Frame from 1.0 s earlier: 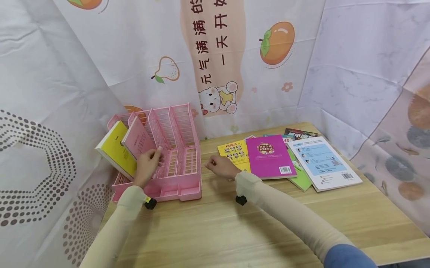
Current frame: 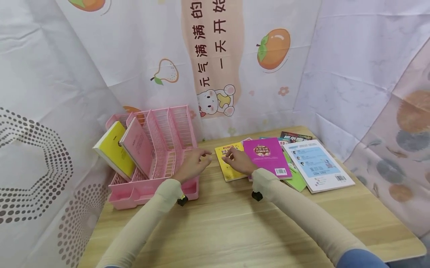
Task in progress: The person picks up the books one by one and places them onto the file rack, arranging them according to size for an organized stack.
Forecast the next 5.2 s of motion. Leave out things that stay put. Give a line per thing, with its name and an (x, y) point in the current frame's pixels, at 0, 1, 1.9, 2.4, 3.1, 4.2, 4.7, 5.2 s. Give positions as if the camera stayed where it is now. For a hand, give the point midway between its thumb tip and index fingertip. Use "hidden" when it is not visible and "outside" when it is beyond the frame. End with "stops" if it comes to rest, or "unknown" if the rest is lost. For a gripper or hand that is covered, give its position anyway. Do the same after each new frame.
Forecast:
white and light blue book: (317, 165) (317, 165) (317, 165) (317, 165) (311, 165) (315, 167) (313, 164) (306, 161)
left hand: (216, 157) (234, 161) (251, 169) (263, 173) (270, 176) stops
right hand: (228, 158) (248, 156) (276, 157) (292, 158) (325, 163) (338, 177) (338, 172) unknown

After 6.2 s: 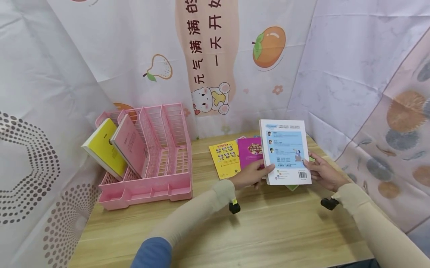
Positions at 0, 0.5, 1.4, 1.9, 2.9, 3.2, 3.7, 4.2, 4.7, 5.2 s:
white and light blue book: (286, 151) (279, 150) (268, 146) (250, 143) (219, 135) (214, 134) (204, 131) (193, 129) (181, 132) (170, 133)
left hand: (280, 166) (284, 172) (268, 165) (250, 162) (224, 156) (218, 155) (208, 152) (199, 151) (187, 152) (177, 154)
right hand: (308, 159) (301, 158) (301, 157) (294, 156) (272, 152) (265, 152) (256, 154) (243, 157) (227, 162) (211, 169)

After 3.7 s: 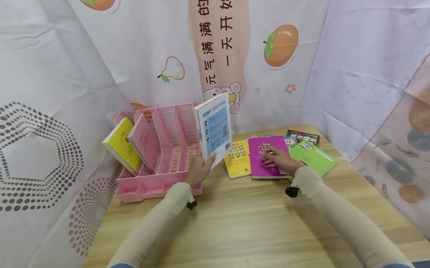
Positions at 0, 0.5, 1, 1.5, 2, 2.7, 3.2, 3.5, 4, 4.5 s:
white and light blue book: (214, 130) (204, 127) (192, 130) (182, 131) (178, 134) (169, 134) (158, 134) (147, 134) (140, 136) (128, 138)
left hand: (219, 149) (210, 148) (198, 150) (189, 151) (183, 154) (175, 156) (166, 158) (156, 157) (149, 157) (141, 158)
right hand: (267, 153) (253, 156) (237, 160) (222, 167) (209, 172) (202, 174) stops

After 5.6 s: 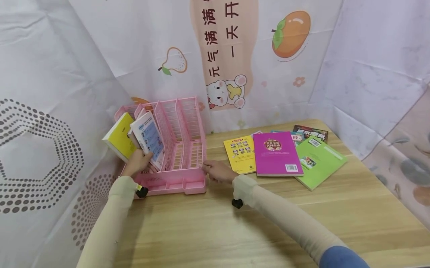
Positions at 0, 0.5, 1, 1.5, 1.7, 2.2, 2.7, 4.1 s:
left hand: (155, 154) (152, 152) (155, 156) (157, 154) (155, 150) (167, 144) (201, 147) (238, 159)
right hand: (204, 171) (205, 171) (204, 172) (206, 170) (207, 169) (213, 166) (224, 162) (258, 159)

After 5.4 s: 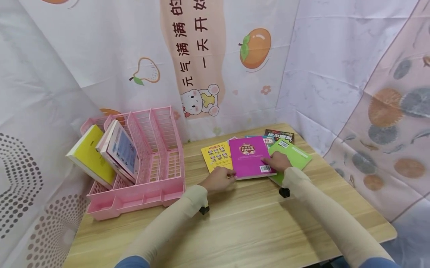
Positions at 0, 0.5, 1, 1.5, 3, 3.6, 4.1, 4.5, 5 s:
magenta book: (251, 156) (253, 159) (256, 154) (254, 147) (228, 137) (212, 133) (200, 133) (195, 131) (181, 130)
left hand: (241, 176) (240, 176) (240, 170) (247, 166) (232, 158) (218, 154) (207, 155) (201, 156) (190, 155)
right hand: (271, 161) (271, 165) (275, 159) (274, 154) (253, 165) (238, 168) (223, 173) (218, 172) (210, 172)

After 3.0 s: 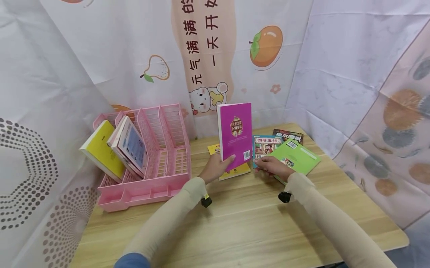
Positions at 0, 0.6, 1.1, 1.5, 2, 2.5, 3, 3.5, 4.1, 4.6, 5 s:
magenta book: (236, 136) (220, 131) (209, 131) (204, 129) (190, 127) (182, 128) (176, 128) (173, 129) (160, 131) (137, 135) (133, 138)
left hand: (239, 157) (225, 153) (215, 153) (209, 154) (198, 153) (190, 154) (183, 157) (181, 156) (170, 157) (153, 157) (148, 166)
right hand: (260, 165) (245, 167) (230, 171) (225, 171) (217, 170) (210, 175) (194, 176) (189, 176) stops

